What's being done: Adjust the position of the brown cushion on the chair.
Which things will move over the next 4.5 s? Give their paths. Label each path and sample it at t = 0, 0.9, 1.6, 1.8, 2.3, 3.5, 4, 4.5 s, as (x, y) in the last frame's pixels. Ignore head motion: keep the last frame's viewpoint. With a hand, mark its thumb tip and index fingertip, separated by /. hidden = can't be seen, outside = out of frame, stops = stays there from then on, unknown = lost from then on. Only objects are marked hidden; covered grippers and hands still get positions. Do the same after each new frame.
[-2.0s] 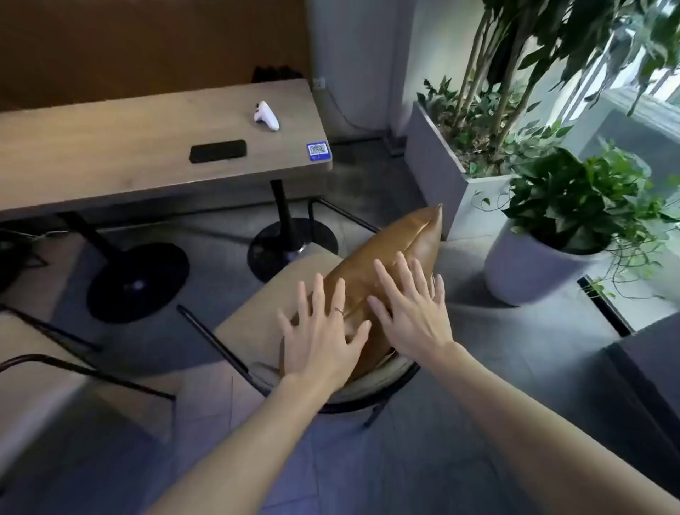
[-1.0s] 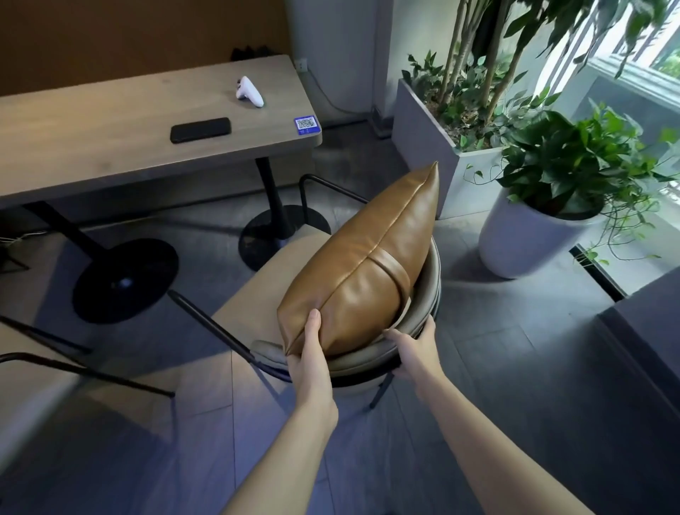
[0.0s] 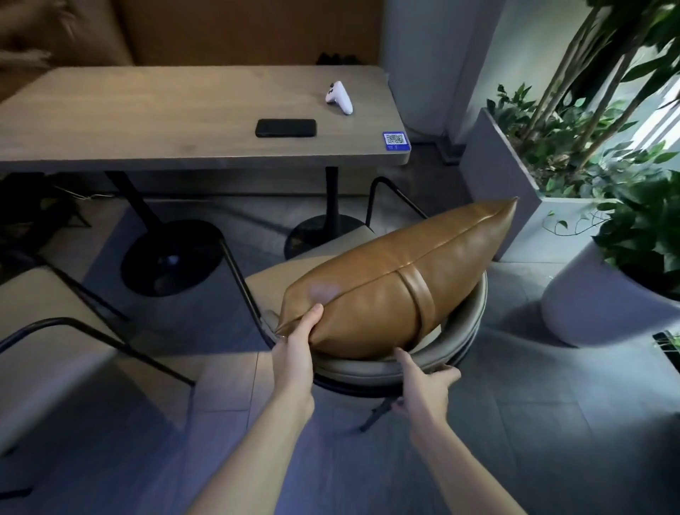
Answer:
brown leather cushion: (395, 280) (370, 263) (345, 249) (336, 248) (311, 237) (304, 233) (300, 230) (300, 226)
padded chair with black metal frame: (361, 356) (351, 333) (343, 322) (335, 320) (315, 315) (299, 320) (297, 318) (293, 317)
left hand: (324, 306)/(313, 317) (295, 261)/(284, 272) (290, 249)/(265, 284) (280, 249)/(256, 281) (265, 237)/(190, 218) (359, 295)/(391, 229) (350, 296)/(384, 230) (356, 288)/(386, 225)
right hand: (394, 349)/(429, 362) (358, 320)/(392, 337) (366, 306)/(403, 305) (351, 297)/(399, 298) (332, 292)/(383, 292) (373, 275)/(410, 263) (367, 272)/(399, 260) (364, 269)/(406, 253)

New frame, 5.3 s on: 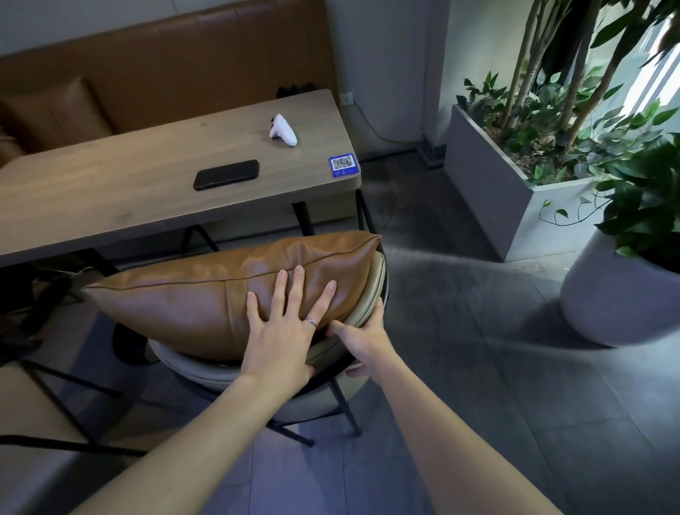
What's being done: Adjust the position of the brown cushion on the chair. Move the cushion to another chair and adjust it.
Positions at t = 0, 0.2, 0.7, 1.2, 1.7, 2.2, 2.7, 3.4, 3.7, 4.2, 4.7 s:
brown leather cushion: (234, 294) (233, 294) (256, 281) (292, 273) stops
padded chair with black metal frame: (282, 374) (282, 374) (298, 360) (297, 323) stops
padded chair with black metal frame: (37, 430) (37, 430) (37, 430) (37, 430) (37, 430) (37, 430) (37, 430) (37, 430) (37, 430) (85, 477) (87, 478)
left hand: (319, 352)/(326, 275) (321, 355)/(328, 272) (282, 314)/(278, 256) unknown
right hand: (324, 324)/(376, 296) (321, 326)/(376, 304) (311, 313)/(339, 307) unknown

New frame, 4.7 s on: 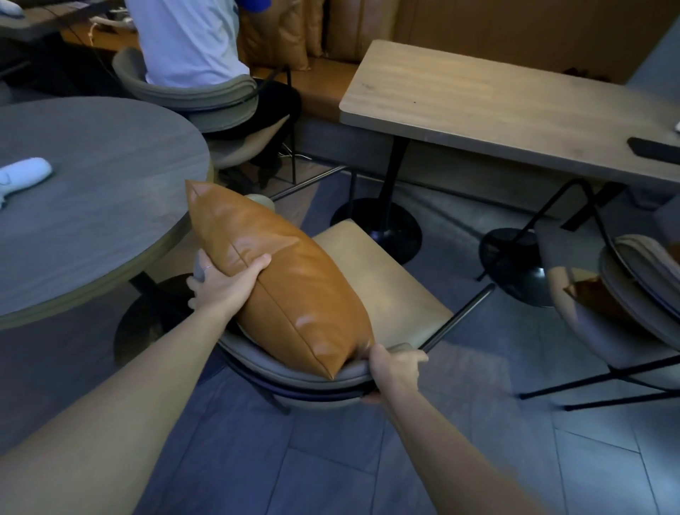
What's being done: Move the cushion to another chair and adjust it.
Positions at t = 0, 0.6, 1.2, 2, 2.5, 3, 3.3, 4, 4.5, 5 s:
orange-brown leather cushion: (278, 278) (340, 261) (396, 236) (398, 233) (412, 228) (424, 225) (426, 225) (420, 221) (417, 215) (413, 212)
padded chair with black metal frame: (335, 334) (357, 330) (390, 307) (384, 296) (387, 289) (394, 281) (397, 280) (392, 276) (391, 269) (388, 267)
left hand: (270, 255)/(200, 248) (342, 241)/(266, 252) (400, 222)/(328, 235) (380, 228)/(328, 235) (358, 192)/(329, 212) (363, 193)/(338, 215) (364, 190)/(345, 217) (357, 191)/(346, 217) (357, 187)/(343, 207) (352, 194)/(337, 207)
right hand: (373, 353)/(429, 358) (444, 308)/(452, 306) (489, 245)/(493, 248) (428, 279)/(473, 294) (409, 271)/(474, 291) (399, 271)/(399, 282) (337, 285)/(355, 266) (342, 257)/(347, 249) (339, 233)/(347, 234) (339, 250)/(347, 245)

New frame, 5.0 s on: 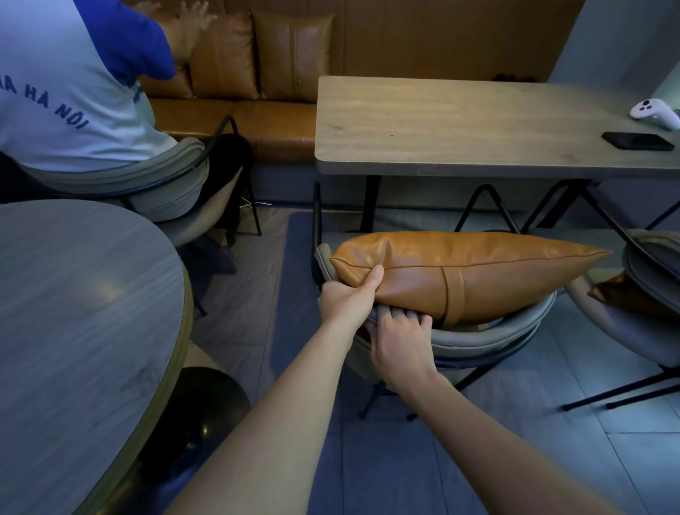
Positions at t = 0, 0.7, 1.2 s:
left hand: (378, 267)/(361, 286) (375, 271)/(360, 291) (383, 306)/(355, 293)
right hand: (372, 335)/(382, 327) (373, 333)/(381, 328) (396, 308)/(407, 317)

